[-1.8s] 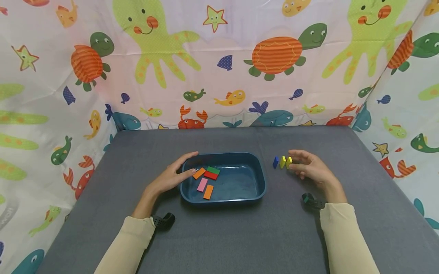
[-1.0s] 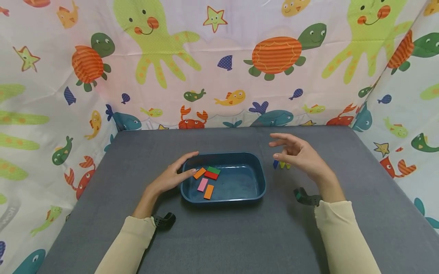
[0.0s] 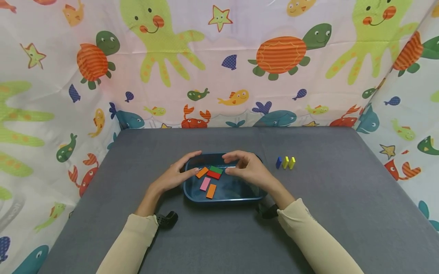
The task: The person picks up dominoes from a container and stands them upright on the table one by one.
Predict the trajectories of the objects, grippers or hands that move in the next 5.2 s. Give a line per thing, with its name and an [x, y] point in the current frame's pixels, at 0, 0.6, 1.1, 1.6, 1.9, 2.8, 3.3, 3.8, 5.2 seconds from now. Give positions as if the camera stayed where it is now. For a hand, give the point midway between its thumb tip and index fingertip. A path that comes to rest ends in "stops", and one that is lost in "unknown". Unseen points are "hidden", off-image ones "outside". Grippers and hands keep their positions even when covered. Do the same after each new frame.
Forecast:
right hand: [225, 164] [222, 163] [218, 156] [217, 164] [216, 169] [215, 171] [215, 170] [217, 171] [216, 176]

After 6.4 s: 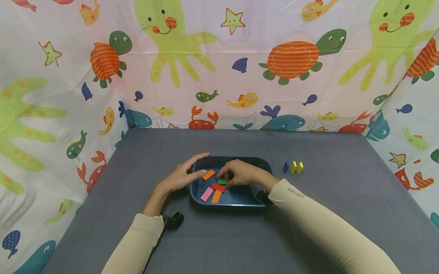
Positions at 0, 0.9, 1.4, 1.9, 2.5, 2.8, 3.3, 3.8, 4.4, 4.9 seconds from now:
green domino: [222, 181] [236, 167] [258, 151] [295, 144] [310, 165] [308, 168] stops
right hand: [223, 182] [236, 168] [258, 155] [294, 149] [308, 166] [306, 169] [305, 170] [307, 164] [292, 155] [266, 162]

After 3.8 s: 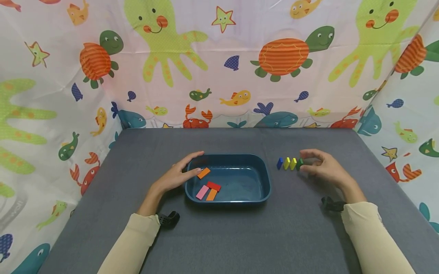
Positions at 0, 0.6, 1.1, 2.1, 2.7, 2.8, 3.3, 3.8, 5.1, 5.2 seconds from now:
right hand: [300, 160] [284, 151] [259, 159] [217, 181] [215, 183] [217, 182] stops

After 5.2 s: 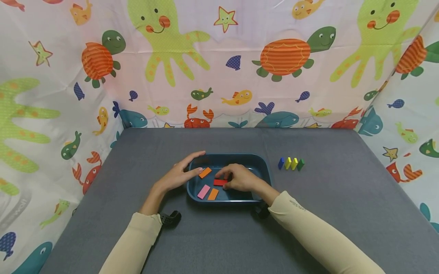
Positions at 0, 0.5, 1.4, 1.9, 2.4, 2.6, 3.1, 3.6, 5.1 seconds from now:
red domino: [220, 182] [220, 183] [240, 164] [282, 143] [313, 150] [313, 155] [308, 162] [306, 164] hidden
right hand: [221, 182] [220, 184] [242, 166] [282, 146] [311, 152] [310, 157] [307, 163] [306, 166] [281, 150]

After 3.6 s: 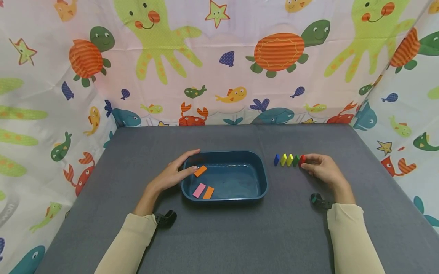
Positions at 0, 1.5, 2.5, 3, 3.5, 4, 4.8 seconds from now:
orange domino: [209, 193] [209, 193] [207, 194] [212, 190] [220, 183] stops
right hand: [301, 162] [276, 148] [206, 186] [211, 183] [221, 176] [217, 179] [224, 172]

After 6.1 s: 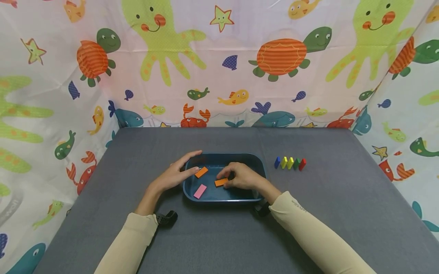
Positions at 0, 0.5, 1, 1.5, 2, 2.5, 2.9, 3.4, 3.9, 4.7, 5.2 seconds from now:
orange domino: [222, 182] [221, 183] [225, 177] [245, 160] [298, 141] [314, 155] [309, 162] stops
right hand: [222, 182] [220, 184] [225, 178] [246, 162] [297, 144] [312, 157] [308, 164] [308, 164] [312, 157] [273, 148] [234, 153]

